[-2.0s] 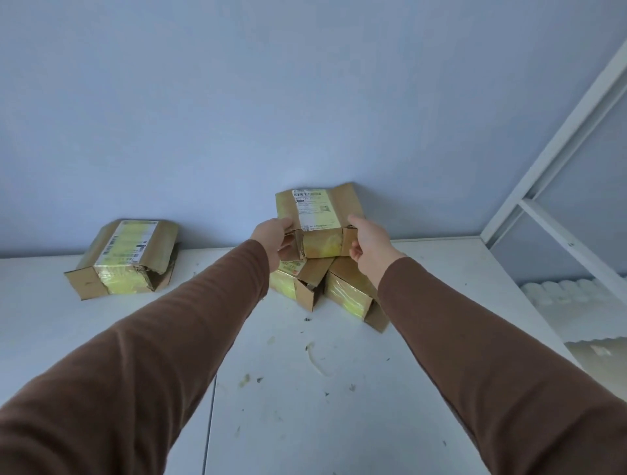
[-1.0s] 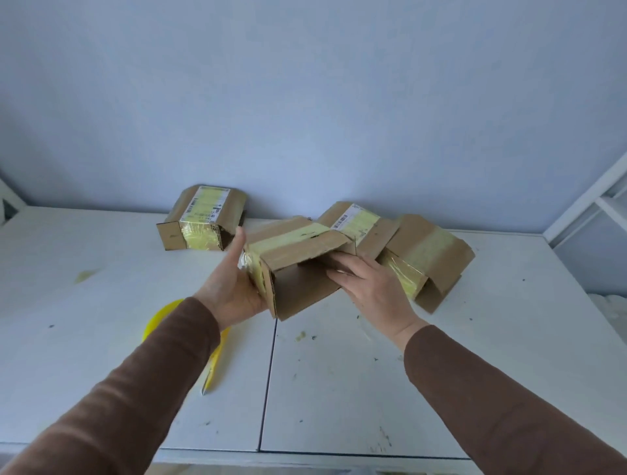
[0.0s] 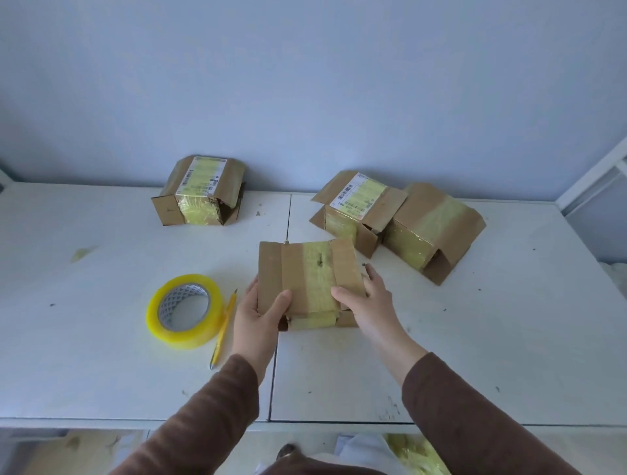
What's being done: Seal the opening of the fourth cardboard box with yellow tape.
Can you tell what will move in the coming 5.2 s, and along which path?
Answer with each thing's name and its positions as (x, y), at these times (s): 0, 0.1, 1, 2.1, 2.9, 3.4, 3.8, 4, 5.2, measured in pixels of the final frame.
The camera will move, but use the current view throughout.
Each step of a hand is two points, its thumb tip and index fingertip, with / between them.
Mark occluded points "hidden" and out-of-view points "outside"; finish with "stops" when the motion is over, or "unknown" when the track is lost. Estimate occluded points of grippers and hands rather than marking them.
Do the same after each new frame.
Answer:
left hand: (288, 290)/(282, 272) (291, 288)/(279, 261) (278, 281)/(283, 282) (263, 262)/(277, 269) (258, 249)/(295, 266) (275, 266)/(274, 250) (287, 270)/(283, 257) (286, 270)/(287, 257) (300, 271)/(300, 260)
right hand: (330, 282)/(333, 271) (328, 283)/(334, 246) (338, 250)/(336, 250) (342, 269)/(329, 265) (336, 264)/(328, 260) (344, 261)/(347, 248) (346, 267)/(339, 262) (340, 269)/(336, 258) (327, 268)/(334, 255)

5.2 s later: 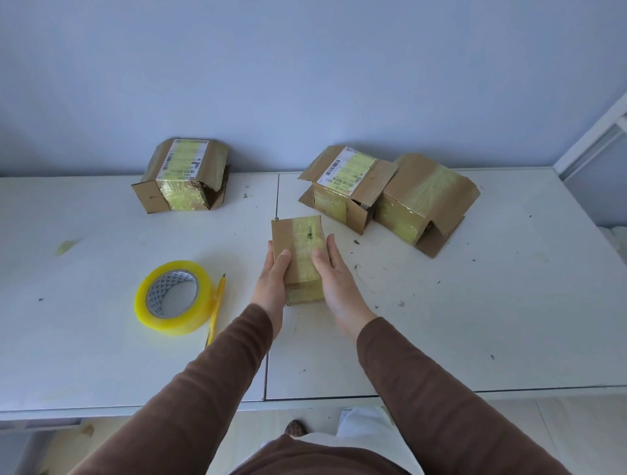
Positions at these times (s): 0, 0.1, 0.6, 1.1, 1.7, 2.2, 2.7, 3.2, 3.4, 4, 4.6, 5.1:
small taped cardboard box: (299, 259) (302, 259) (309, 262) (298, 275) (298, 275) (298, 275) (298, 275) (298, 275) (298, 275) (298, 275) (311, 270) (304, 247)
roll of yellow tape: (173, 297) (173, 297) (173, 297) (173, 297) (199, 299) (228, 321) (224, 318) (238, 321) (295, 317) (343, 374) (338, 358) (322, 327)
yellow utility knife: (216, 309) (216, 309) (216, 309) (211, 291) (205, 269) (199, 270) (243, 208) (269, 320) (336, 312) (361, 344) (352, 319) (339, 316)
left hand: (289, 251)/(289, 240) (289, 252)/(296, 240) (293, 254)/(296, 244) (246, 269)/(243, 249) (210, 285)/(198, 253) (231, 278)/(229, 277) (226, 278)/(222, 280) (229, 240)/(224, 266) (284, 217)/(282, 239) (318, 208)/(315, 218) (307, 217)/(320, 228) (347, 235)/(322, 203)
right hand: (316, 247)/(324, 233) (315, 251)/(315, 235) (324, 255)/(324, 238) (298, 253)/(296, 224) (207, 273)/(213, 278) (222, 265)/(225, 264) (247, 218)/(250, 221) (228, 303)/(247, 250) (296, 285)/(310, 225) (338, 331)/(326, 304) (323, 311)/(317, 314) (316, 291)/(319, 279)

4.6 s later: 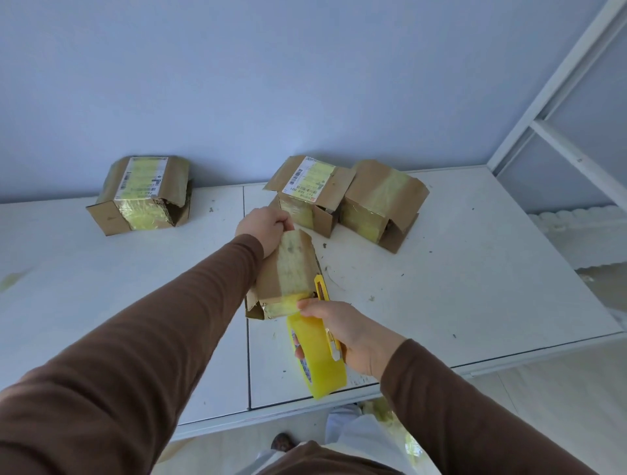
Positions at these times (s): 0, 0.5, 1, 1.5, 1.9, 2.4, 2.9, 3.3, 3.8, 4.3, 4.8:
small taped cardboard box: (284, 274) (276, 253) (280, 257) (270, 255) stops
roll of yellow tape: (317, 355) (299, 327) (295, 353) (292, 350) (294, 352) (290, 346) (258, 362) (218, 367) (149, 348) stops
yellow utility knife: (327, 315) (315, 315) (313, 344) (336, 289) (312, 294) (339, 298) (289, 266) (237, 300) (203, 358) (201, 343) (199, 328)
left hand: (275, 225)/(288, 235) (315, 238)/(288, 210) (318, 231)/(291, 203) (286, 308)/(290, 309) (286, 314)/(290, 310) (282, 308)/(286, 303) (269, 329)/(273, 315) (224, 342)/(234, 317) (174, 349)/(145, 287) (240, 309)/(228, 269) (281, 279)/(273, 246)
right hand: (300, 312)/(294, 316) (291, 294)/(292, 282) (291, 317)/(296, 292) (322, 301)/(331, 296) (318, 287)/(327, 296) (350, 282)/(350, 297) (299, 272)/(279, 254) (240, 306)/(231, 293) (192, 341)/(187, 346) (274, 299)/(274, 295) (290, 279)/(292, 264)

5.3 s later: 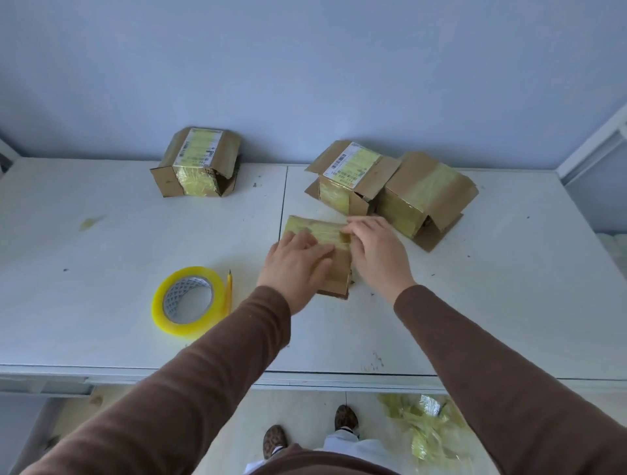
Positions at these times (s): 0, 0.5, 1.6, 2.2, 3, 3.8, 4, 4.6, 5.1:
small taped cardboard box: (318, 255) (318, 255) (311, 256) (311, 249) (307, 255) (290, 252) stops
roll of yellow tape: (188, 301) (188, 301) (188, 301) (188, 301) (188, 301) (188, 301) (189, 296) (235, 280) (250, 305)
yellow utility knife: (228, 293) (228, 293) (228, 293) (228, 293) (228, 293) (228, 293) (228, 293) (241, 251) (256, 226)
left hand: (327, 259)/(329, 244) (303, 246)/(290, 227) (309, 248)/(296, 228) (308, 243)/(291, 221) (300, 252)/(302, 233) (230, 297)/(227, 266) (227, 316)/(225, 269) (258, 268)/(241, 233) (265, 265)/(266, 257)
right hand: (358, 237)/(346, 227) (336, 238)/(362, 218) (321, 263)/(328, 247) (319, 243)/(329, 226) (326, 243)/(336, 227) (248, 255)/(267, 237) (236, 259)/(259, 238) (251, 258)/(263, 272) (284, 230)/(287, 229)

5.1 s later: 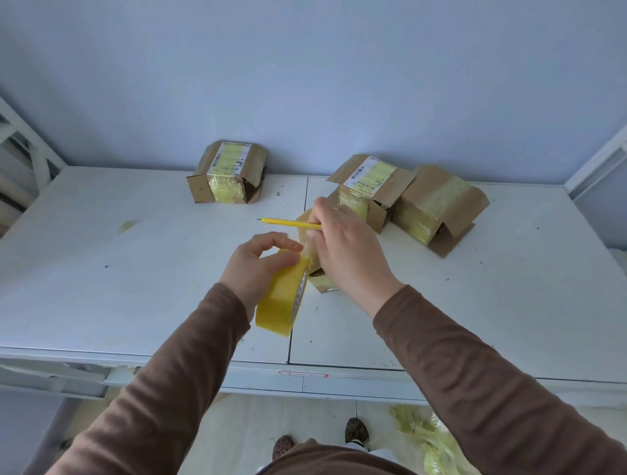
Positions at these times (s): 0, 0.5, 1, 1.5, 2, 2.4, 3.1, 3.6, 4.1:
small taped cardboard box: (315, 253) (315, 253) (315, 253) (315, 253) (315, 253) (315, 253) (339, 237) (316, 218) (329, 234)
roll of yellow tape: (283, 295) (283, 307) (311, 315) (347, 328) (356, 328) (364, 320) (362, 313) (342, 204) (335, 199)
yellow utility knife: (292, 223) (327, 225) (344, 301) (377, 308) (377, 305) (375, 287) (373, 280) (365, 181) (359, 188)
left hand: (299, 259)/(300, 251) (282, 253)/(286, 255) (293, 223)/(295, 232) (324, 194)/(325, 204) (329, 201)/(329, 210) (327, 215)/(334, 206) (327, 216)/(333, 226) (309, 213)/(299, 192) (342, 247)/(309, 197)
right hand: (315, 228)/(319, 227) (309, 241)/(321, 260) (318, 277)/(318, 245) (349, 286)/(345, 265) (352, 292)/(346, 276) (356, 286)/(348, 279) (351, 273)/(347, 275) (333, 175)/(329, 158) (335, 176)/(338, 149)

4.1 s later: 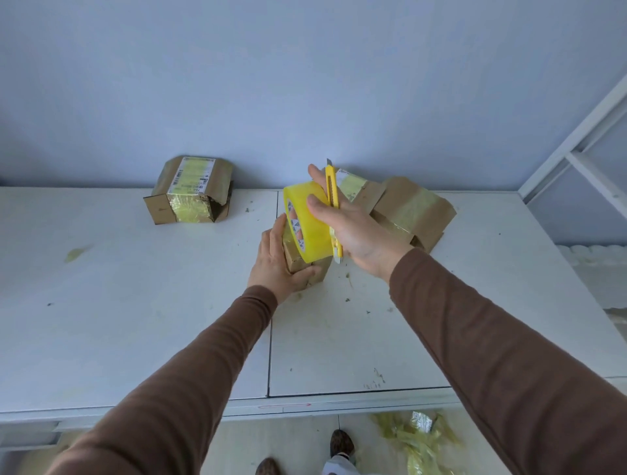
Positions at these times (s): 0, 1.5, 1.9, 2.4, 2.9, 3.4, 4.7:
small taped cardboard box: (306, 262) (308, 257) (304, 255) (309, 245) stops
roll of yellow tape: (310, 221) (341, 309) (336, 326) (315, 323) (311, 321) (310, 319) (210, 310)
yellow utility knife: (334, 211) (361, 297) (352, 312) (332, 317) (341, 266) (335, 280) (232, 294)
left hand: (318, 267)/(282, 216) (303, 284)/(305, 225) (295, 283)/(326, 261) (284, 270)/(329, 258) (303, 284)/(307, 292) (302, 282)/(305, 284) (217, 302)/(205, 260)
right hand: (309, 199)/(310, 169) (336, 294)/(330, 294) (332, 307)/(325, 306) (310, 288)/(312, 282) (340, 271)/(352, 279) (349, 275)/(346, 277) (239, 298)/(239, 298)

